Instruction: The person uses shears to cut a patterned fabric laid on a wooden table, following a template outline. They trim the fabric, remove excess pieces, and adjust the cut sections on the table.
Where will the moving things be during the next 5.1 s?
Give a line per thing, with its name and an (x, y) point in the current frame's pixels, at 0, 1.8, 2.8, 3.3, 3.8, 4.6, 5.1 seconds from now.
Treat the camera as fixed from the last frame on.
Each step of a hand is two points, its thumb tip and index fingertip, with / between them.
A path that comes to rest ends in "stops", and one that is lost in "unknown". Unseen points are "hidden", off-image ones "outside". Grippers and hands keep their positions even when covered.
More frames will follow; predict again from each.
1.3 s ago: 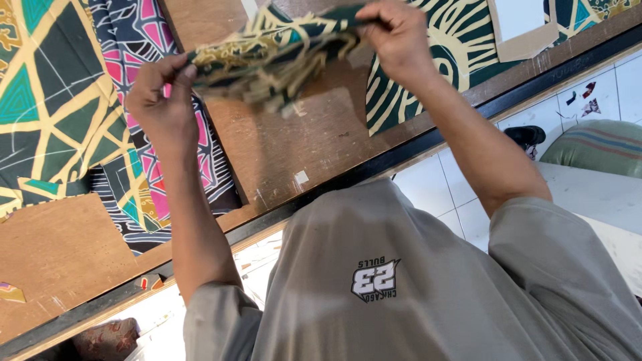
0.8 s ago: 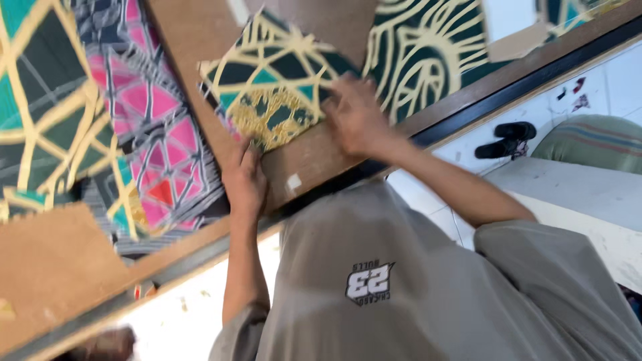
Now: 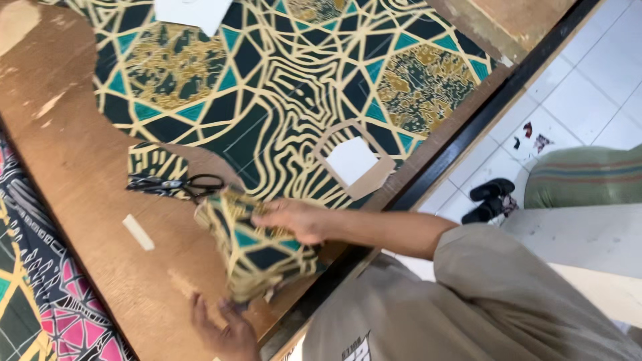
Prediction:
cardboard and white paper pocket templates: (353, 160) (359, 132) (351, 158) (302, 195) (239, 195) stops
large green and cream patterned fabric: (296, 90) (296, 90) (342, 103) (281, 133) (264, 147) (240, 169) (246, 169)
left hand: (222, 299)/(201, 298) (352, 172)/(340, 182) (264, 241)/(249, 249) (260, 242)/(256, 247) (263, 251)/(254, 242) (255, 253)/(240, 241) (255, 252)/(239, 239)

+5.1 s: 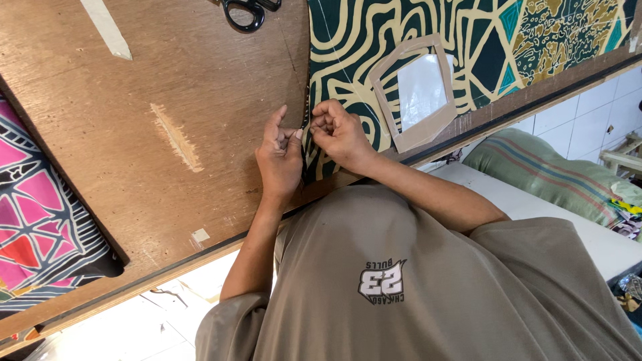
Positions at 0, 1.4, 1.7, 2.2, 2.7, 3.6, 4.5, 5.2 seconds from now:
large green and cream patterned fabric: (456, 40) (486, 32) (485, 30) (486, 27) (487, 21) (465, 26) (465, 1) outside
left hand: (300, 132)/(285, 106) (292, 137)/(293, 120) (292, 138)/(292, 120) (292, 138)/(293, 119) (313, 137)/(317, 117) (313, 155)/(317, 135) (332, 164)/(342, 145) (321, 159)/(335, 127)
right hand: (314, 129)/(315, 116) (403, 118)/(407, 103) (397, 122)/(400, 105) (409, 121)/(414, 103) (385, 131)/(387, 113) (365, 9)/outside outside (367, 66)/(368, 51)

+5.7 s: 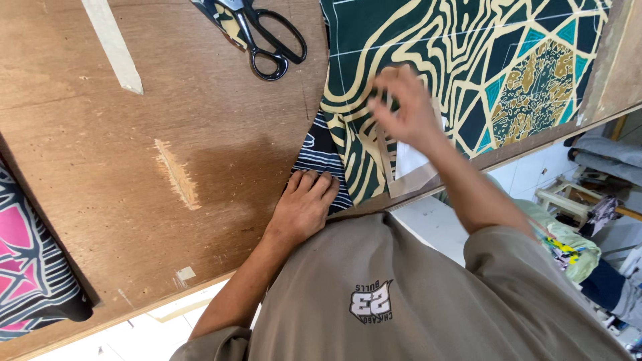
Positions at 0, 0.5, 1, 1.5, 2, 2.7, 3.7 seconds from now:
large green and cream patterned fabric: (461, 70) (481, 85) (451, 34) (469, 4) (555, 29) (603, 38) (577, 53)
left hand: (325, 201)/(335, 179) (326, 205)/(338, 186) (325, 200)/(331, 186) (319, 191)/(321, 184) (585, 106)/(583, 98) (588, 76)/(577, 80) (604, 75)/(591, 79)
right hand: (373, 104)/(374, 85) (360, 40)/(362, 2) (483, 70)/(492, 55) (571, 72)/(597, 61) (580, 95)/(593, 81) (598, 100)/(603, 91) (591, 77)/(591, 67)

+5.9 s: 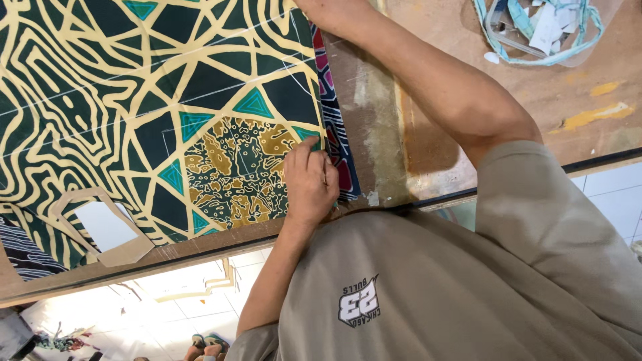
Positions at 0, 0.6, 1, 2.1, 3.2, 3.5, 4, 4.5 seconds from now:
large green and cream patterned fabric: (150, 110) (151, 107) (155, 106) (192, 95) (183, 87) (186, 86) (138, 116) (138, 116)
left hand: (326, 162)/(324, 157) (334, 153)/(330, 145) (332, 148)/(328, 143) (180, 22)/(178, 22) (163, 2)/(162, 7) (161, 3)/(159, 3) (213, 92)/(205, 79) (277, 239)/(271, 230)

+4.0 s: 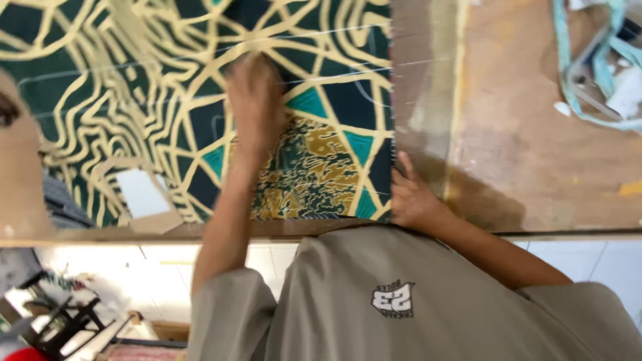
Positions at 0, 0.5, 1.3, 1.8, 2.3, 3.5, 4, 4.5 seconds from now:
cardboard and white paper pocket templates: (138, 195) (138, 195) (136, 210) (128, 209) (96, 228) (225, 244) stops
large green and cream patterned fabric: (201, 100) (201, 100) (226, 175) (178, 182) (178, 182) (182, 187) (173, 181) (166, 180)
left hand: (274, 88)/(270, 75) (304, 239)/(300, 230) (152, 213)/(125, 217) (145, 206)/(120, 202) (124, 215)/(117, 207) (80, 217)/(70, 211) (81, 215)/(64, 212) (74, 213)/(62, 209)
right hand: (376, 206)/(364, 189) (372, 203)/(357, 187) (394, 202)/(371, 186) (208, 215)/(207, 194) (139, 198)/(145, 188) unknown

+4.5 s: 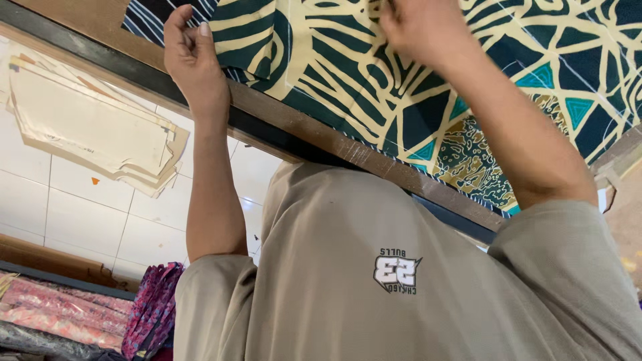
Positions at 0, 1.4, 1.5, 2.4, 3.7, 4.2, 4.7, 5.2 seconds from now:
large green and cream patterned fabric: (416, 85) (419, 77) (423, 68) outside outside outside outside outside
left hand: (202, 27)/(190, 5) (211, 40)/(163, 3) (214, 39)/outside (180, 22)/outside (264, 82)/(269, 72) (277, 82)/(281, 78) (250, 75)/(258, 65) (230, 56)/(232, 48)
right hand: (388, 13)/(393, 10) (351, 13)/outside unknown

